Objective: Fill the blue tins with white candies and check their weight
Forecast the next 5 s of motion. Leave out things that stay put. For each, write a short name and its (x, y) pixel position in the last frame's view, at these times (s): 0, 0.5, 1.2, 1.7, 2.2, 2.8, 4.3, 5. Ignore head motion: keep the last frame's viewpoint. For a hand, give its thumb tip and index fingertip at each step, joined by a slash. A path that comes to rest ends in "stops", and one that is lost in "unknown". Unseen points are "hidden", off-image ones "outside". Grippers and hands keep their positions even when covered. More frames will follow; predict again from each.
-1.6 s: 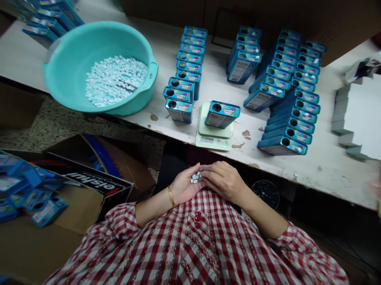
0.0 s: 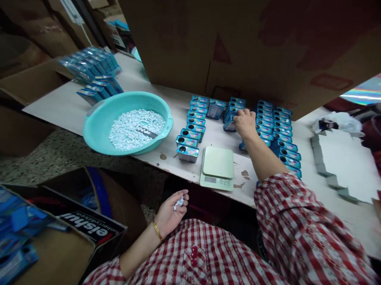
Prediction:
blue candy tin: (232, 121) (219, 160) (219, 159) (219, 159) (219, 159) (219, 159) (215, 116) (216, 116)
blue candy tin: (236, 118) (236, 118) (236, 118) (236, 118) (236, 118) (236, 118) (236, 118) (229, 141)
handful of white candies: (179, 203) (191, 208) (194, 214) (198, 214) (197, 207) (190, 210) (179, 200) (185, 206)
left hand: (183, 196)/(185, 192) (195, 200)/(199, 197) (196, 199)/(205, 199) (200, 200)/(208, 200) (198, 193)/(207, 193) (192, 196)/(200, 195) (181, 193)/(184, 189) (188, 198)/(193, 195)
right hand: (235, 121)/(234, 124) (220, 163)/(218, 157) (203, 217)/(197, 207) (206, 217)/(201, 214) (220, 157)/(216, 156) (222, 156)/(218, 155) (221, 115)/(219, 109) (232, 138)/(230, 139)

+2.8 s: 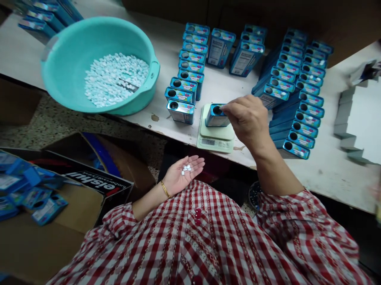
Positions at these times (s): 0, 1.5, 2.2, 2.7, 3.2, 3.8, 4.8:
blue candy tin: (217, 116) (220, 58) stops
blue candy tin: (246, 59) (246, 59) (234, 91) (226, 118) stops
handful of white candies: (186, 169) (175, 161) (181, 166) (185, 170) (185, 166) (193, 167) (201, 141)
left hand: (188, 157)/(197, 157) (178, 155)/(181, 151) (185, 159)/(189, 156) (186, 161)/(193, 160) (186, 158)/(193, 157) (192, 155)/(201, 154) unknown
right hand: (224, 110)/(219, 111) (227, 56)/(226, 45) (240, 86)/(237, 89) (254, 125)/(252, 117) (250, 128)/(254, 118) (214, 160)/(210, 151) (220, 137)/(202, 130)

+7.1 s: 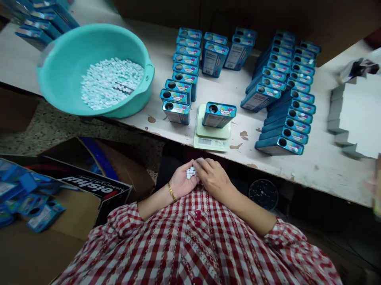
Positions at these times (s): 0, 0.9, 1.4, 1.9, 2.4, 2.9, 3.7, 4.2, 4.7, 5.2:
blue candy tin: (218, 115) (218, 115) (219, 115) (219, 117) (226, 119) (225, 117) (227, 115) (221, 116) stops
handful of white candies: (191, 172) (195, 168) (189, 144) (195, 138) (202, 133) (201, 132) (194, 137) (192, 169) (195, 176) (195, 175)
left hand: (194, 162)/(199, 160) (198, 158)/(205, 156) (187, 134)/(194, 128) unknown
right hand: (200, 172)/(194, 162) (201, 171)/(197, 165) (225, 118)/(227, 104) (217, 140)/(202, 134) (224, 138)/(209, 131) (222, 139)/(207, 134) (232, 120)/(236, 104) (205, 167)/(200, 157) (204, 178)/(199, 172) (204, 179)/(198, 173)

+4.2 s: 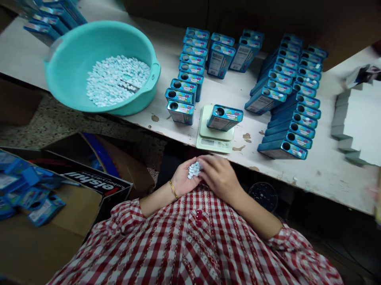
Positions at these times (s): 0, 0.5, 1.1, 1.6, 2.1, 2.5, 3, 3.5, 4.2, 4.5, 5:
blue candy tin: (224, 118) (224, 118) (224, 118) (225, 117) (225, 118) (221, 121) (234, 97) (219, 70) stops
blue candy tin: (245, 55) (245, 55) (245, 55) (245, 55) (245, 55) (245, 55) (245, 55) (246, 51) (244, 81) (222, 117) (226, 117)
handful of white candies: hidden hidden hidden hidden hidden (202, 125) (196, 133) (182, 146) (189, 161) (191, 165) (190, 161)
left hand: (196, 159)/(202, 157) (200, 165)/(207, 164) (200, 164)/(207, 164) (191, 154)/(193, 156) (94, 44)/(99, 47) (195, 117)/(207, 114) (190, 122)/(197, 121) (179, 136)/(182, 135) (189, 151)/(193, 151) (190, 155)/(195, 156) (189, 154)/(194, 152)
right hand: (208, 168)/(203, 158) (206, 178)/(200, 173) (206, 180)/(200, 174) (228, 127)/(244, 107) (228, 125)/(235, 110) (232, 129)/(228, 112) (239, 99)/(250, 85) (234, 61)/(238, 48) (253, 79)/(249, 79) (227, 117)/(223, 108) (256, 127)/(255, 120)

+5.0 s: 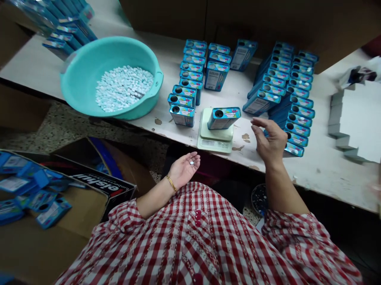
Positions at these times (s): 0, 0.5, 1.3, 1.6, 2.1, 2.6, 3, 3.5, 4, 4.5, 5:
blue candy tin: (224, 118) (225, 118) (220, 119) (223, 120) (224, 118) (224, 118) (224, 118) (224, 118) (217, 86) stops
blue candy tin: (243, 55) (243, 55) (243, 55) (243, 55) (243, 55) (243, 55) (243, 55) (243, 55) (243, 55) (242, 54) (241, 96)
handful of white candies: (192, 162) (187, 152) (203, 133) (201, 132) (179, 148) (196, 170) (198, 173) (198, 170) (187, 161) (177, 159) (187, 166)
left hand: (191, 154)/(195, 153) (184, 144)/(189, 141) (204, 121)/(210, 117) (199, 122)/(202, 118) (178, 139)/(183, 133) (198, 159)/(205, 157) (201, 163)/(208, 162) (198, 160)/(204, 161) (188, 152)/(192, 151) (179, 151)/(181, 149) (188, 157)/(192, 156)
right hand: (253, 127)/(251, 120) (226, 124)/(232, 109) (225, 130)/(209, 124) (231, 124)/(231, 109) (243, 125)/(254, 107) (205, 173)/(200, 165) (206, 174)/(202, 171) (223, 152)/(226, 137) (224, 90)/(222, 77) (245, 56)/(251, 38) (250, 91)/(247, 80)

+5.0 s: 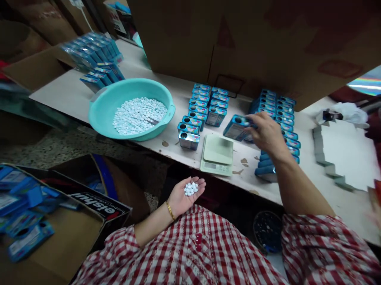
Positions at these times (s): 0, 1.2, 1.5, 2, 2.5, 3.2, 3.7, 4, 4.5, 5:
blue candy tin: (239, 128) (225, 144) (225, 144) (223, 145) (224, 149) (221, 146) stops
handful of white candies: (190, 188) (198, 198) (181, 165) hidden hidden hidden hidden hidden hidden hidden
handful of white candies: hidden hidden hidden hidden (206, 160) (193, 176) (197, 200) (199, 198) (199, 197) (196, 173)
left hand: (192, 179)/(196, 178) (202, 188)/(207, 187) (178, 155)/(183, 152) (169, 126)/(178, 123) (207, 149)/(210, 146) (193, 167)/(198, 164) (201, 188)/(208, 188) (202, 189)/(208, 187) (202, 188)/(209, 187) (196, 165)/(202, 162)
right hand: (246, 126)/(243, 118) (203, 199)/(201, 198) (234, 168)/(239, 157) (226, 148)/(228, 138) (223, 160)/(212, 155) (227, 155)/(234, 142) (205, 204)/(199, 199) (206, 206)/(201, 202) (205, 203)/(200, 200) (226, 151)/(232, 138)

